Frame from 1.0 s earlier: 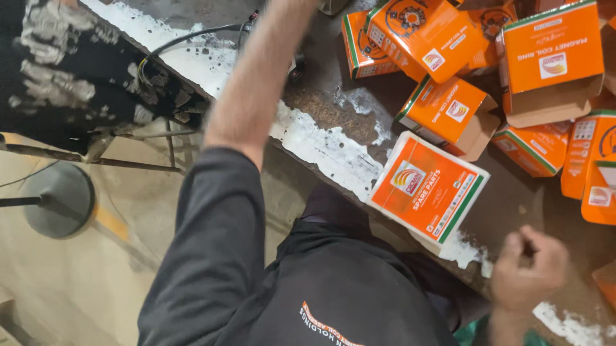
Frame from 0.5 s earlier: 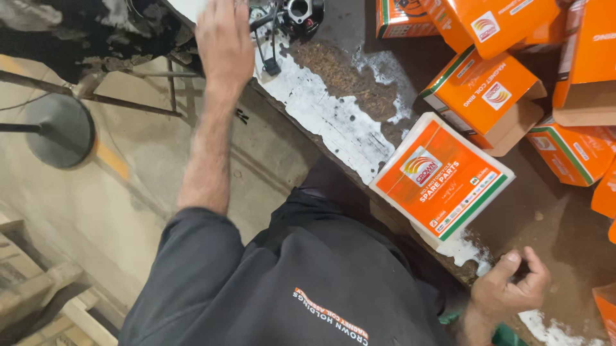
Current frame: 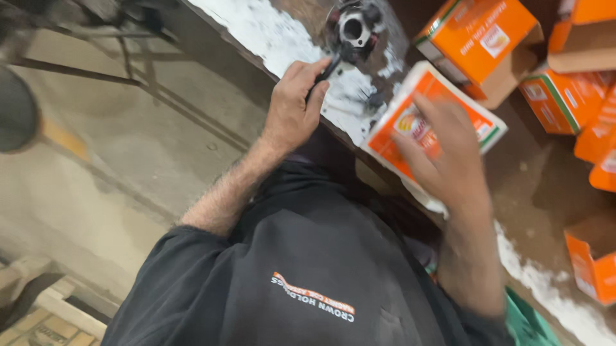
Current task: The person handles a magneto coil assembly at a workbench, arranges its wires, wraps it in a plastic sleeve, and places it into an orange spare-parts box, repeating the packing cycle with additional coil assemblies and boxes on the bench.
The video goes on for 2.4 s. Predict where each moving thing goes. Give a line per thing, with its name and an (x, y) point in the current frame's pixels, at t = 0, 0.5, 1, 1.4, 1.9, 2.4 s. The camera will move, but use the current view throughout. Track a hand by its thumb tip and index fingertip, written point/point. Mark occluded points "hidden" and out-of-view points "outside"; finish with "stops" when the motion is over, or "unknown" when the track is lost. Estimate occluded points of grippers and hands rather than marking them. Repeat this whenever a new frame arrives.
black magneto coil assembly with wires: (353, 30) (375, 48) (376, 80) (354, 119) (395, 126) (394, 119)
left hand: (321, 82)/(324, 59) (328, 92)/(329, 66) (347, 97)/(355, 74) (320, 119)/(349, 96) (359, 123)/(384, 101) (374, 135)/(385, 104)
right hand: (401, 140)/(420, 104) (390, 66)/(398, 54) (381, 116)/(398, 82) (443, 160)/(487, 137) (405, 152)/(428, 153) (401, 148)/(411, 150)

